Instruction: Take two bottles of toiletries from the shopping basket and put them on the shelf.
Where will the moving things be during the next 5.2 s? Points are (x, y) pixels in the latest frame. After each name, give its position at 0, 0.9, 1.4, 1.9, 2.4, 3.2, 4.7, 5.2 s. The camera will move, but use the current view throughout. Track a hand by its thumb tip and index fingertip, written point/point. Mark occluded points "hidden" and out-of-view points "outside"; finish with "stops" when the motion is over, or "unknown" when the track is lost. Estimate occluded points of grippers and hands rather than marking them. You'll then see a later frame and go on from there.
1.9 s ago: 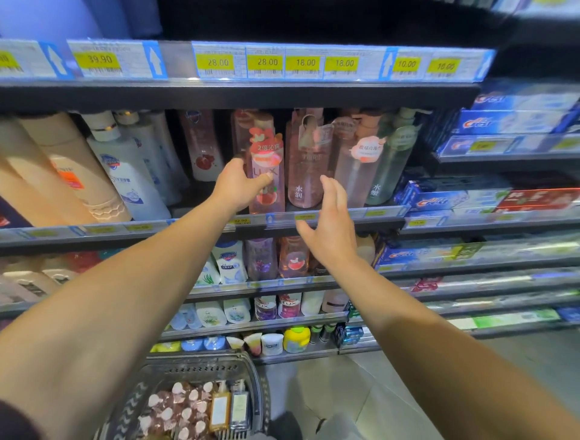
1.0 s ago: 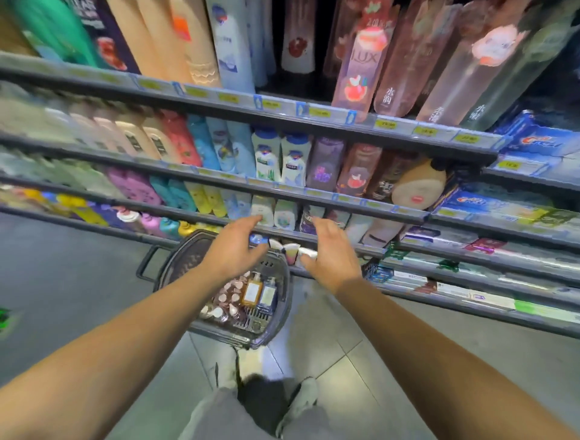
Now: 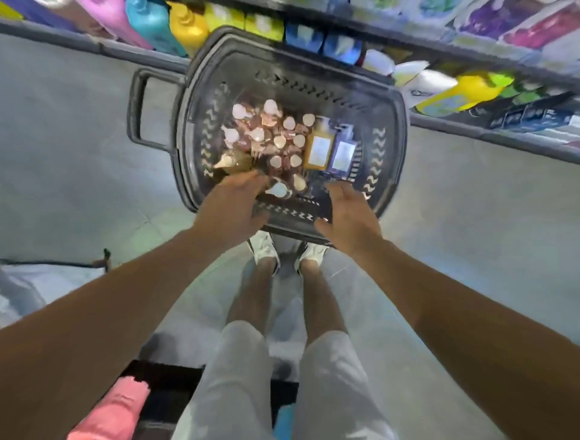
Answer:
pink Safeguard bottle with gold collar: (279, 189) (280, 188) (299, 178) hidden hidden hidden hidden hidden
pink LUX pump bottle: (298, 182) (302, 179) (356, 197) outside hidden hidden hidden hidden
left hand: (263, 210)/(263, 177) (275, 193)/(282, 178) (295, 193)/(294, 152) unknown
right hand: (316, 218)/(328, 181) (302, 191)/(305, 173) (351, 206)/(368, 176) unknown

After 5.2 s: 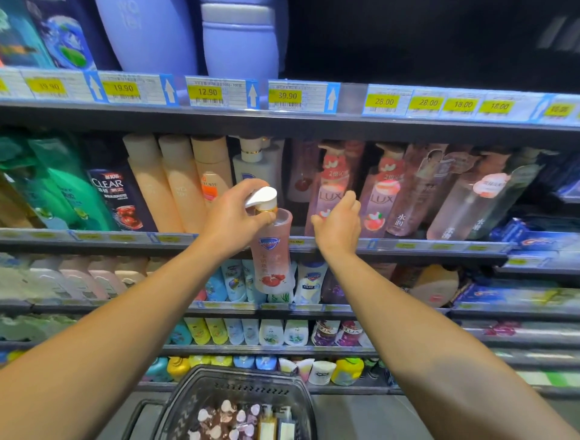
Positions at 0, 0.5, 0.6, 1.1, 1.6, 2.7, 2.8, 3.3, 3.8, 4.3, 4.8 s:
pink Safeguard bottle with gold collar: (271, 249) (264, 244) (262, 245) (261, 224) (315, 200) (318, 198) (318, 199) (307, 199) stops
pink LUX pump bottle: (330, 193) (336, 184) (336, 183) (336, 186) (336, 186) (336, 186) (336, 186) (336, 186) (335, 189) (343, 183) (344, 180)
left hand: (276, 211)/(271, 188) (268, 210)/(265, 186) (267, 211)/(264, 187) (269, 190)/(265, 158) (314, 185)/(317, 149) (317, 174)/(316, 142) (319, 174)/(318, 142) (306, 174)/(303, 142) (307, 172)/(305, 134) (308, 169)/(301, 136) (317, 185)/(301, 153)
right hand: (319, 215)/(345, 196) (326, 207)/(340, 202) (326, 208)/(340, 202) (321, 234)/(332, 213) (350, 242)/(354, 227) (371, 222)/(400, 206) (371, 222)/(399, 206) (326, 187)/(348, 177) (345, 185)/(343, 192) (345, 178)/(357, 171) (302, 212)/(312, 197)

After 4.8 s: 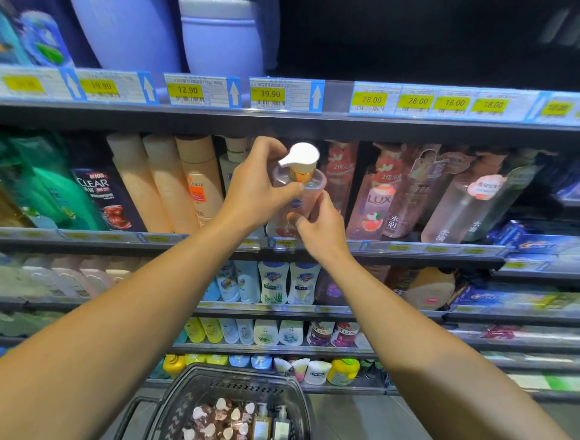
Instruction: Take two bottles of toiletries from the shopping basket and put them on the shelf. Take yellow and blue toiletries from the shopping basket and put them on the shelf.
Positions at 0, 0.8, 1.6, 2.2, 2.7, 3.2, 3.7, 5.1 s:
pink Safeguard bottle with gold collar: (295, 198) (312, 193) (291, 192) (287, 185) (291, 185) (292, 189) stops
left hand: (302, 186)/(286, 154) (322, 169)/(301, 172) (295, 169)/(281, 180) (305, 214)/(276, 201) (301, 211)/(275, 203) (291, 208)/(276, 203) (285, 236)/(276, 209) outside
right hand: (290, 213)/(301, 198) (304, 199)/(323, 193) (298, 204)/(317, 172) (314, 217)/(331, 187) (316, 212)/(331, 186) (302, 233)/(298, 210) (302, 257)/(307, 229) outside

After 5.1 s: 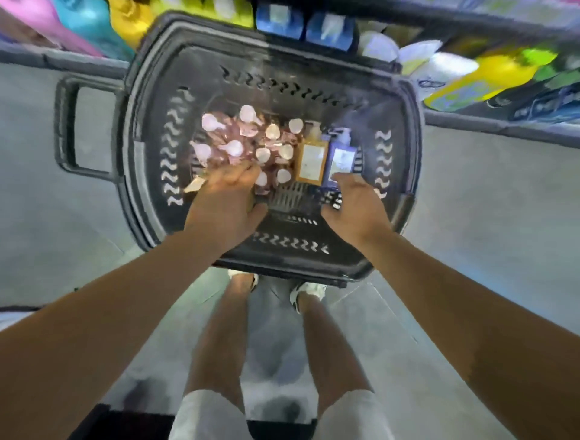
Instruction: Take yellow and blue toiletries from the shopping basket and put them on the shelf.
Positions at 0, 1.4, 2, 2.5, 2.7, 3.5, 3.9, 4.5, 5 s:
yellow square pump bottle: (311, 161) (300, 174) (277, 170) (276, 168) (279, 168) hidden hidden hidden hidden
blue square pump bottle: (341, 163) (341, 159) (327, 167) (341, 186) (379, 201) hidden hidden hidden hidden
left hand: (261, 201)/(254, 169) (305, 174)/(294, 143) (286, 166)/(269, 139) (278, 173)/(271, 141) (299, 177)/(278, 112) unknown
right hand: (325, 201)/(333, 175) (333, 153)/(342, 148) (313, 172)/(336, 157) (335, 186)/(358, 169) (376, 206)/(414, 187) unknown

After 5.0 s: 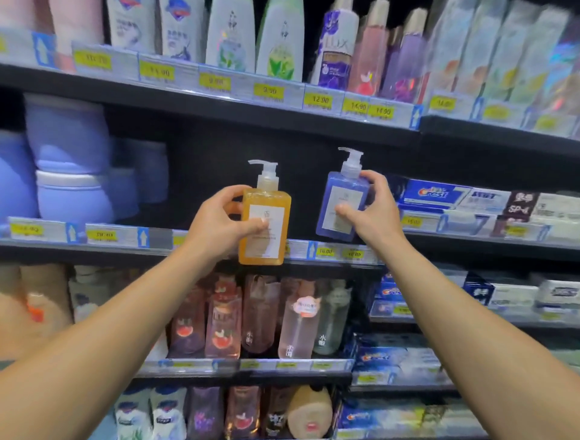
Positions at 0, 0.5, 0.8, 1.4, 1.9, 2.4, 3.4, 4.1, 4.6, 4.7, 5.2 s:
yellow square pump bottle: (265, 226) (277, 221) (278, 222) (277, 221) (277, 220) (280, 220) (310, 218) (319, 215) stops
blue square pump bottle: (343, 207) (330, 222) (327, 217) (351, 212) (348, 207) (347, 206) (349, 216) stops
left hand: (266, 221)/(255, 189) (279, 212)/(267, 187) (281, 212)/(270, 187) (280, 211)/(268, 186) (279, 210)/(267, 186) (283, 210)/(272, 184) (309, 211)/(291, 193) (313, 212)/(327, 188) (315, 211)/(328, 187) (316, 211)/(329, 187) (297, 234)/(297, 199)
right hand: (337, 208)/(358, 176) (327, 226)/(342, 197) (313, 225)/(323, 197) (344, 218)/(351, 193) (342, 217)/(344, 189) (341, 215)/(341, 189) (333, 270)/(339, 244) (333, 269)/(339, 243) (332, 270)/(339, 244) (332, 269)/(339, 244) (323, 278)/(332, 241)

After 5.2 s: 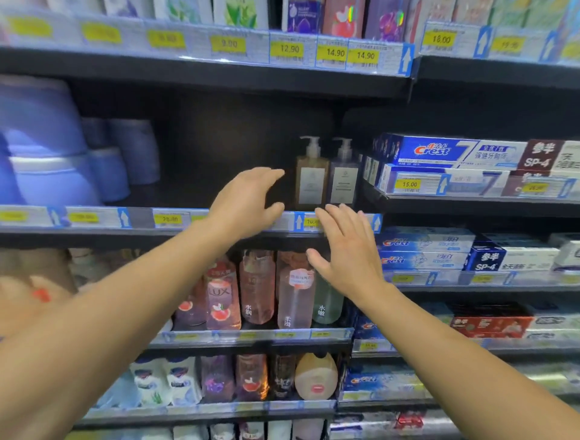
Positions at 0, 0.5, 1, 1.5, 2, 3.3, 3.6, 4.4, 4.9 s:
left hand: (282, 204)/(280, 167) outside/(111, 394) outside outside outside outside outside outside outside
right hand: (311, 248)/(320, 209) outside/(195, 386) outside outside outside outside outside outside outside

